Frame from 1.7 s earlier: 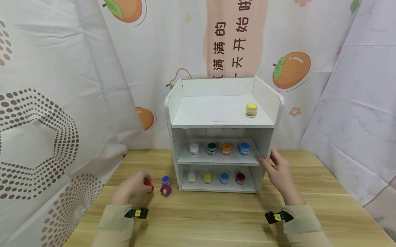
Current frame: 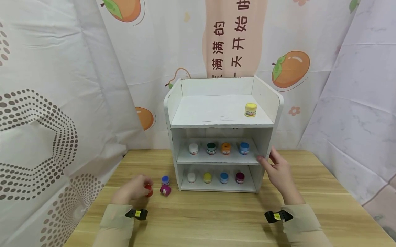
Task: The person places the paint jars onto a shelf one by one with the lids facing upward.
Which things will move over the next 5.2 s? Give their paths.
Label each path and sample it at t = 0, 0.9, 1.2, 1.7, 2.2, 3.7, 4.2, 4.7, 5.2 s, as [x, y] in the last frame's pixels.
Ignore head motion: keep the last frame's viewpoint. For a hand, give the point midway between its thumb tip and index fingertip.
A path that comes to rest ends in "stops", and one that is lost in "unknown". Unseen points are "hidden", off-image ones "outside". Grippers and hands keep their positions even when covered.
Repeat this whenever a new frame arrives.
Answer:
red paint jar: [148, 190] [148, 190] [148, 190] [148, 191] [148, 190] [152, 183] [164, 183] [176, 180] [187, 168]
left hand: [152, 191] [151, 191] [151, 192] [152, 188] [154, 192] [159, 185] [170, 187] [183, 182] [194, 171]

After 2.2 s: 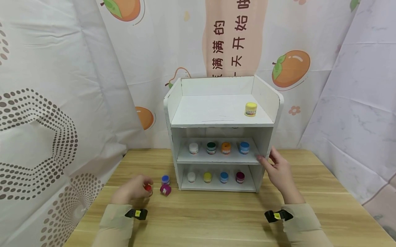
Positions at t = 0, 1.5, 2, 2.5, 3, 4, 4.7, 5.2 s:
red paint jar: [148, 189] [152, 182] [164, 183] [176, 180] [187, 168] [215, 129] [224, 109] [229, 108]
left hand: [154, 192] [159, 185] [170, 187] [183, 181] [194, 171] [223, 130] [232, 108] [238, 106]

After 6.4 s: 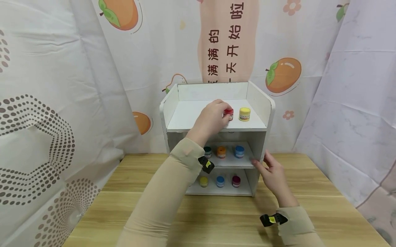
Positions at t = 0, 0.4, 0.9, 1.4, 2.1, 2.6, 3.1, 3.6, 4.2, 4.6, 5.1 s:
left hand: [235, 113] [230, 109] [221, 114] [203, 134] [179, 152] [166, 159] [163, 165] [162, 181] [163, 194] stops

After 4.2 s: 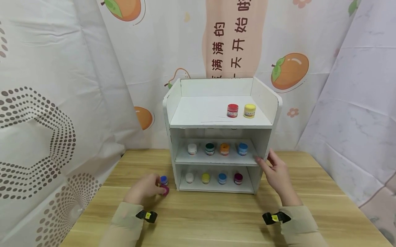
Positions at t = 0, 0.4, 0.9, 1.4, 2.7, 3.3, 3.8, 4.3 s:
left hand: [165, 191] [166, 193] [166, 193] [168, 194] [170, 192] [171, 196] stops

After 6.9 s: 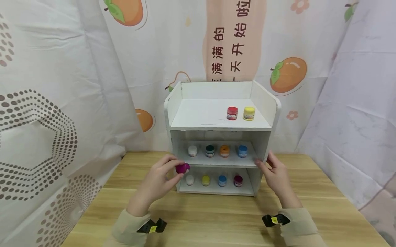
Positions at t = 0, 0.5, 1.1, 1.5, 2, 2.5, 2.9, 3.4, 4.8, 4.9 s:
purple paint jar: [183, 168] [191, 149] [201, 120] [205, 108] [210, 109] [212, 113] stops
left hand: [187, 170] [195, 150] [204, 120] [210, 109] [216, 109] [218, 113] [222, 114] [222, 113] [171, 133] [167, 137]

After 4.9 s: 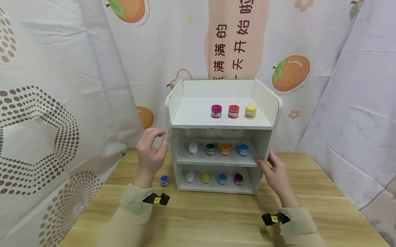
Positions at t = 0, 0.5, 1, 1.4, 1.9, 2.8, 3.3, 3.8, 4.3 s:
dark blue paint jar: [165, 180] [165, 180] [165, 180] [165, 180] [164, 179] [164, 178] [163, 172] [165, 170] [173, 168]
left hand: [168, 135] [160, 147] [166, 159] [168, 169] [170, 180] [170, 180] [170, 173] [172, 171] [181, 169]

